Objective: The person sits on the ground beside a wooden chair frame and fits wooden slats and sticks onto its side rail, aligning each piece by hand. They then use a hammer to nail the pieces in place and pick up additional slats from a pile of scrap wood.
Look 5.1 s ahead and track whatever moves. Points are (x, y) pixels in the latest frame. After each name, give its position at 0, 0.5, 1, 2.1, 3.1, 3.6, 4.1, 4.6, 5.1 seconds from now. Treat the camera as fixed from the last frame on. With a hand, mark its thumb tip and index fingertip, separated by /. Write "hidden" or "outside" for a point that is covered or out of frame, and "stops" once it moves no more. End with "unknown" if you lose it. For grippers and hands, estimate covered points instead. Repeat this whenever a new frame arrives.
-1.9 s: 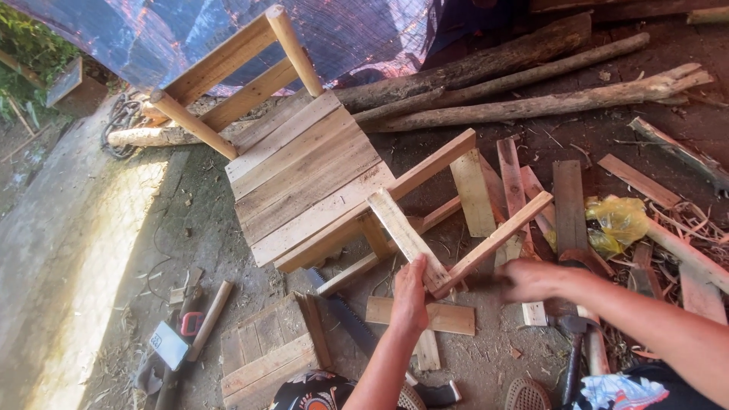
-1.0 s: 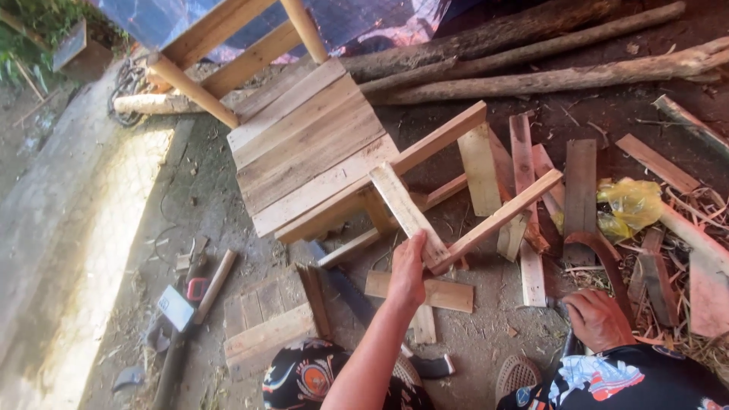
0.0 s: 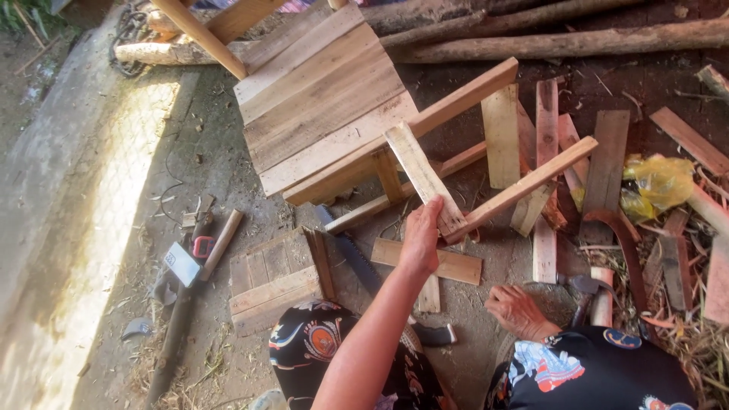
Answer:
short pale wooden slat: (425, 178) (426, 186) (427, 192) (436, 190) stops
left hand: (438, 196)/(448, 208) (437, 203)/(452, 212) (439, 209)/(454, 216) (398, 166)/(416, 175) (390, 146)/(384, 153) (391, 147)/(395, 137) (393, 148)/(395, 138) (392, 147)/(394, 137) (399, 144)/(396, 136)
right hand: (490, 307)/(494, 309) (507, 304)/(493, 292) (436, 167)/(431, 165) (405, 149)/(399, 151) (403, 150)/(398, 150) (404, 149)/(401, 144) (401, 130)/(397, 126) (400, 131)/(396, 130) (399, 133)/(394, 133)

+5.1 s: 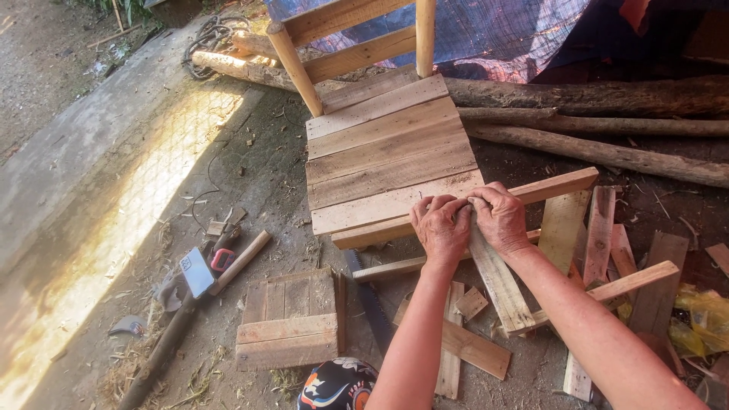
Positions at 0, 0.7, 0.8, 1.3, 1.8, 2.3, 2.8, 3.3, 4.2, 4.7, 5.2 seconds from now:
left hand: (468, 211)/(468, 202) (468, 206)/(466, 201) (468, 205)/(466, 201) (469, 201)/(466, 200) (470, 202)/(467, 200) (471, 202)/(468, 200) (479, 203)/(474, 202) (477, 203)/(473, 203) (475, 205)/(470, 204) (481, 205)/(476, 202) (481, 203)/(478, 201)
right hand: (471, 199)/(466, 199) (471, 199)/(465, 197) (472, 199)/(465, 197) (472, 198)/(465, 196) (472, 198)/(466, 195) (478, 201)/(466, 192) (599, 255)/(594, 244) outside/(623, 398) outside unknown

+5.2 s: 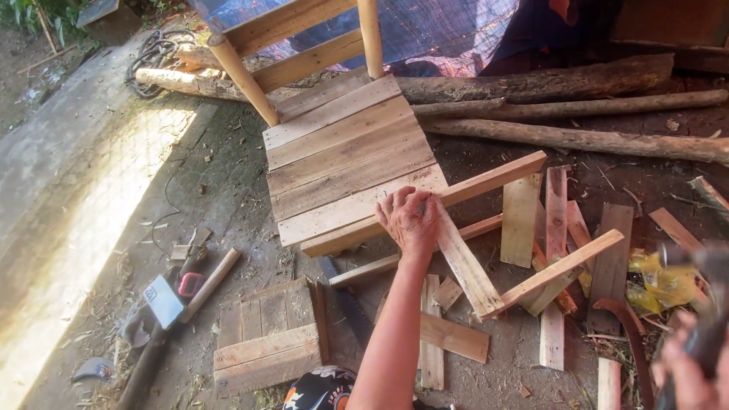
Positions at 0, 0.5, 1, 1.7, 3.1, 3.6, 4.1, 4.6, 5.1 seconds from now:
long narrow wooden stick: (555, 272) (544, 276) (539, 275) (547, 270) stops
claw hammer with black handle: (697, 336) (505, 236) (496, 214) (472, 207) (469, 202) (470, 204) (469, 203) (456, 199) (456, 196)
right hand: (667, 335)/(671, 293) (480, 228)/(475, 209) (477, 219)/(471, 193) (477, 222)/(462, 178) (482, 221)/(466, 178) (480, 228)/(466, 187) (480, 227)/(465, 185) (476, 222)/(458, 179) (476, 214)/(460, 171)

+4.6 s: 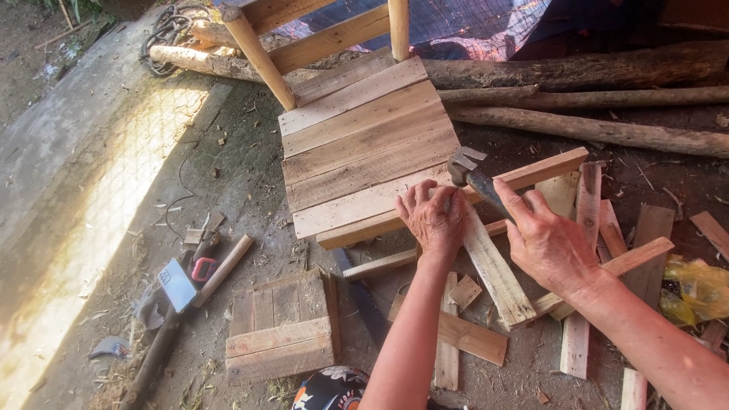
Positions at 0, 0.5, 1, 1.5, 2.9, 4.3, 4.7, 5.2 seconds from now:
short pale wooden slat: (493, 262) (494, 262) (488, 263) (490, 262) (483, 263) (470, 266) stops
long narrow wooden stick: (596, 280) (596, 279) (595, 288) (595, 282) (586, 283) (576, 284) stops
claw hammer with black handle: (499, 203) (500, 199) (518, 193) (504, 199) (644, 345) (660, 374) stops
wide yellowish plank: (557, 196) (557, 196) (557, 196) (557, 196) (557, 196) (592, 189) (588, 206) (592, 216)
right hand: (516, 227)/(501, 179) (518, 219)/(505, 171) (518, 221)/(508, 170) (512, 227)/(497, 180) (628, 308)/(636, 304) (544, 233)/(545, 225) (543, 248)/(546, 248) (553, 256)/(558, 258)

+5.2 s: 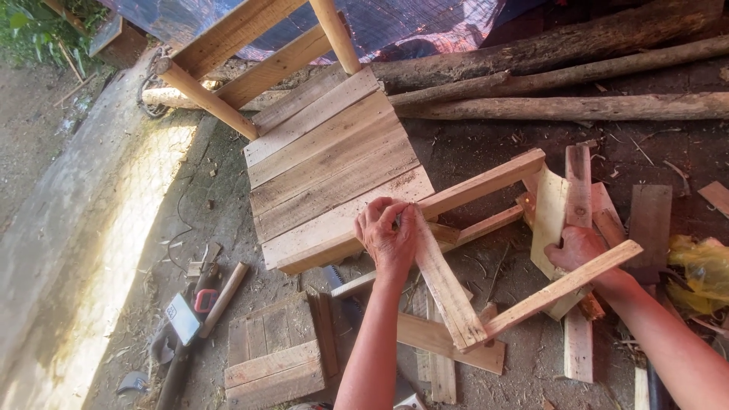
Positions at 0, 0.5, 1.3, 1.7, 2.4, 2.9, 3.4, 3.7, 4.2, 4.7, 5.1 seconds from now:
long narrow wooden stick: (558, 290) (557, 292) (554, 291) (553, 294) (552, 299) (552, 299) (551, 300) (552, 296) (560, 299) (566, 303) (549, 308)
claw hammer with black handle: (657, 389) (657, 389) (657, 389) (657, 389) (657, 389) (657, 389) (657, 389) (657, 389) (683, 326) (610, 328) (270, 361)
wide yellowish plank: (549, 222) (547, 223) (546, 215) (546, 213) (548, 206) (546, 204) (546, 208) (529, 204) stops
brownish wooden slat: (565, 303) (565, 303) (565, 303) (565, 303) (559, 273) (517, 250) stops
right hand: (555, 250)/(561, 251) (559, 260)/(567, 262) (552, 245)/(557, 248) (543, 244)/(552, 247) (529, 231)/(542, 243) (537, 233)/(548, 242) (542, 250)/(553, 238) (615, 323)/(630, 296) (677, 336)/(695, 315) (650, 263)/(634, 212) (469, 244)/(461, 232)

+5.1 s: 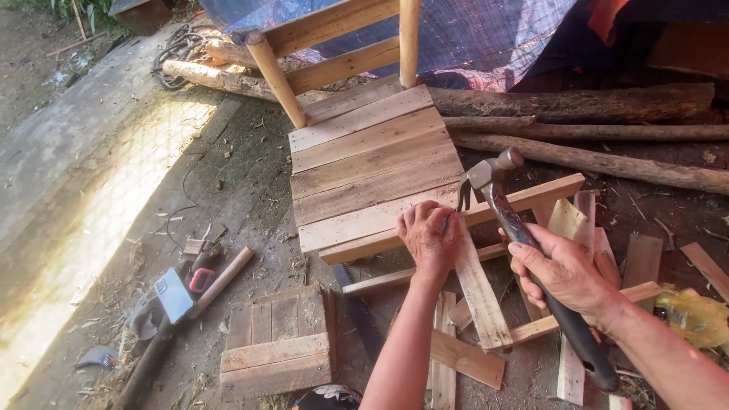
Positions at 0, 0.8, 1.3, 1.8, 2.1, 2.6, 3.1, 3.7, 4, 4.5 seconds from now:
short pale wooden slat: (477, 284) (479, 284) (478, 283) (478, 285) (479, 290) (477, 281) (466, 285) (443, 326) stops
long narrow wooden stick: (575, 317) (575, 316) (576, 315) (577, 317) (578, 323) (579, 314) (517, 319) (502, 306) stops
claw hammer with black handle: (535, 262) (489, 224) (488, 217) (486, 222) (487, 219) (498, 217) (499, 234) (532, 245) (554, 253) (585, 271)
left hand: (455, 214)/(453, 213) (457, 215)/(453, 214) (457, 216)/(453, 214) (458, 215)/(454, 215) (457, 216)/(455, 215) (458, 214)/(455, 214) (457, 217)/(458, 212) (453, 225)/(463, 214) (453, 250)/(459, 241) (416, 367)/(462, 348)
right hand: (518, 250)/(505, 240) (522, 259)/(507, 203) (527, 254)/(512, 197) (523, 258)/(504, 203) (529, 255)/(514, 195) (533, 259)/(514, 203) (528, 272)/(508, 218) (545, 278)/(528, 223) (558, 283)/(545, 230) (579, 296)/(565, 240)

